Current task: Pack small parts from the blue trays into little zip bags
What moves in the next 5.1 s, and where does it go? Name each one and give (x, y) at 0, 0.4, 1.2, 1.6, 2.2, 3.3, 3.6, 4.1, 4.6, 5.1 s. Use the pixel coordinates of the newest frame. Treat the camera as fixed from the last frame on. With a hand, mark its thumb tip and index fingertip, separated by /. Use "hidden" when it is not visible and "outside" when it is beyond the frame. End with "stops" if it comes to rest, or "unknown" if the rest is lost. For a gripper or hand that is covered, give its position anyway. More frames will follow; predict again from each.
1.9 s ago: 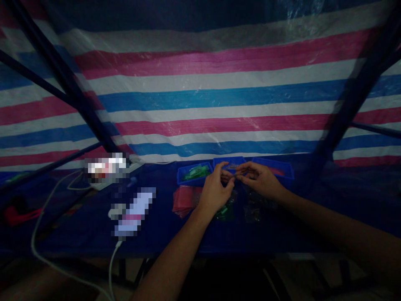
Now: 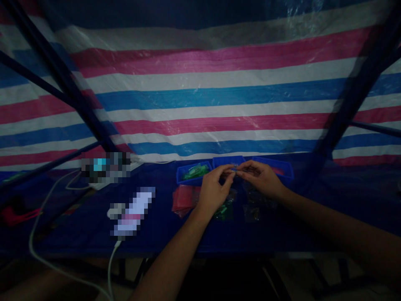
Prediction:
small clear zip bag: (234, 170) (234, 169) (232, 170) (232, 170) (232, 169) (231, 170) (231, 170) (231, 170) (231, 170) (248, 158)
left hand: (234, 176)/(236, 168) (233, 176)/(233, 165) (232, 177)/(234, 166) (232, 176)/(231, 165) (233, 176)/(231, 164) (232, 176)/(229, 165) (232, 176)/(229, 165) (232, 176)/(232, 164) (233, 176)/(231, 164) (241, 191)/(234, 184)
right hand: (240, 175)/(238, 169) (240, 174)/(238, 168) (238, 177)/(237, 174) (239, 176)/(238, 174) (239, 176)/(238, 170) (238, 177)/(237, 172) (238, 177)/(237, 172) (238, 177)/(237, 171) (238, 178)/(236, 171) (253, 156)/(253, 155)

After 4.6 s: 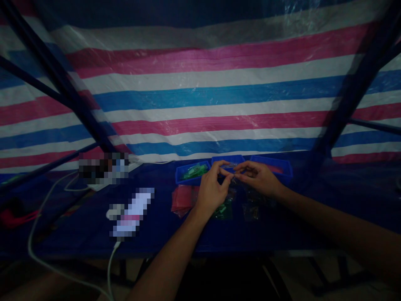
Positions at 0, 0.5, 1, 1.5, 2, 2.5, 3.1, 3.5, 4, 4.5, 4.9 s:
small clear zip bag: (230, 170) (247, 157) (232, 166) hidden hidden hidden hidden hidden hidden hidden hidden
small clear zip bag: hidden hidden (226, 182) (230, 178) (229, 170) (229, 168) (231, 168) (236, 165) (235, 168) (233, 168) (231, 170)
left hand: (232, 176)/(230, 164) (240, 190)/(233, 183) (228, 186)/(232, 178) (235, 182)/(234, 164) (232, 177)/(231, 163) (232, 177)/(231, 164) (234, 178)/(233, 163) (234, 176)/(234, 168) (235, 177)/(233, 163) (233, 175)/(232, 168) (232, 179)/(232, 168)
right hand: (237, 177)/(235, 171) (252, 155)/(252, 154) (242, 171)/(237, 168) (236, 181)/(233, 176) (237, 179)/(235, 170) (236, 180)/(235, 171) (237, 180)/(237, 171) (240, 172)/(243, 164) (239, 172)/(240, 164) (237, 176)/(236, 168) (237, 177)/(235, 168)

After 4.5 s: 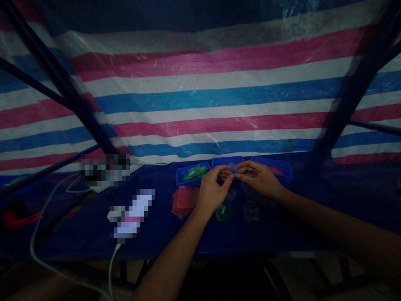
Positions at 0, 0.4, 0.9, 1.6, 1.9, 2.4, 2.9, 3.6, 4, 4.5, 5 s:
right hand: (238, 177)/(237, 169) (237, 178)/(235, 170) (237, 178)/(236, 175) (236, 178)/(236, 177) (236, 181)/(237, 177) (236, 181)/(236, 179) (237, 174)/(240, 175) (239, 172)/(239, 168) (238, 176)/(237, 174) stops

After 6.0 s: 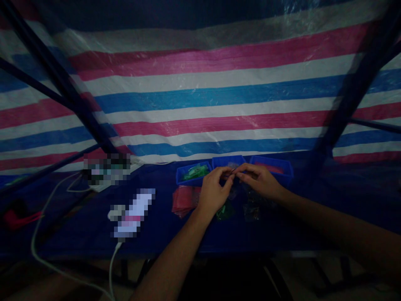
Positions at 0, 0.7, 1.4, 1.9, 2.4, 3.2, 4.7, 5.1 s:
small clear zip bag: (234, 171) (233, 169) (234, 169) (233, 169) (247, 159) hidden hidden hidden
left hand: (233, 177)/(235, 172) (234, 175)/(235, 174) (234, 175)/(235, 173) (233, 174)/(234, 174) (240, 189)/(238, 180) (230, 176)/(234, 170) (232, 182)/(232, 164) (234, 176)/(236, 167)
right hand: (239, 176)/(235, 176) (237, 176)/(237, 173) (239, 174)/(240, 169) (238, 176)/(238, 172) (252, 161)/(249, 158) (238, 179)/(234, 169) (237, 180)/(233, 176) (241, 172)/(240, 169)

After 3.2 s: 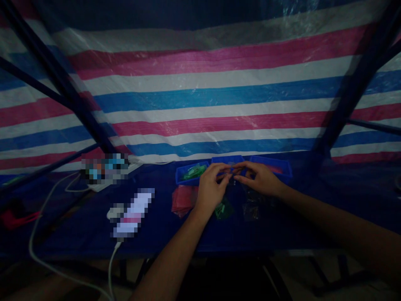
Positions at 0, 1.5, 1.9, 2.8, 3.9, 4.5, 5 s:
left hand: (230, 176)/(233, 169) (231, 182)/(232, 164) (234, 175)/(235, 167) (232, 180)/(229, 162) (236, 183)/(235, 174) (235, 180)/(233, 168) (234, 180)/(233, 167)

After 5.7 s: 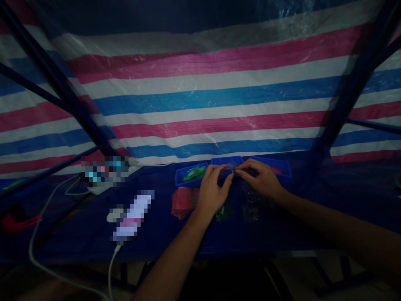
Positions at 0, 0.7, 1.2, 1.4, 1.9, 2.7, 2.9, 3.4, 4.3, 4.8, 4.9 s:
small green zip bag: (224, 213) (224, 213) (224, 213) (224, 213) (224, 213) (228, 193) (225, 178) (230, 174) stops
left hand: (233, 177)/(230, 166) (234, 181)/(229, 167) (230, 180)/(227, 160) (231, 179)/(227, 163) (235, 185)/(236, 185) (226, 177)/(228, 175) (229, 180)/(228, 170) (230, 179)/(229, 168) (233, 182)/(230, 168) (238, 180)/(235, 167) (237, 180)/(235, 168)
right hand: (238, 172)/(237, 172) (237, 176)/(232, 168) (235, 179)/(234, 172) (237, 176)/(236, 169) (237, 170)/(233, 161) (233, 193)/(230, 190) (235, 181)/(233, 174) (235, 180)/(235, 174) (236, 181)/(235, 175) (238, 182)/(238, 176) (237, 186)/(233, 177)

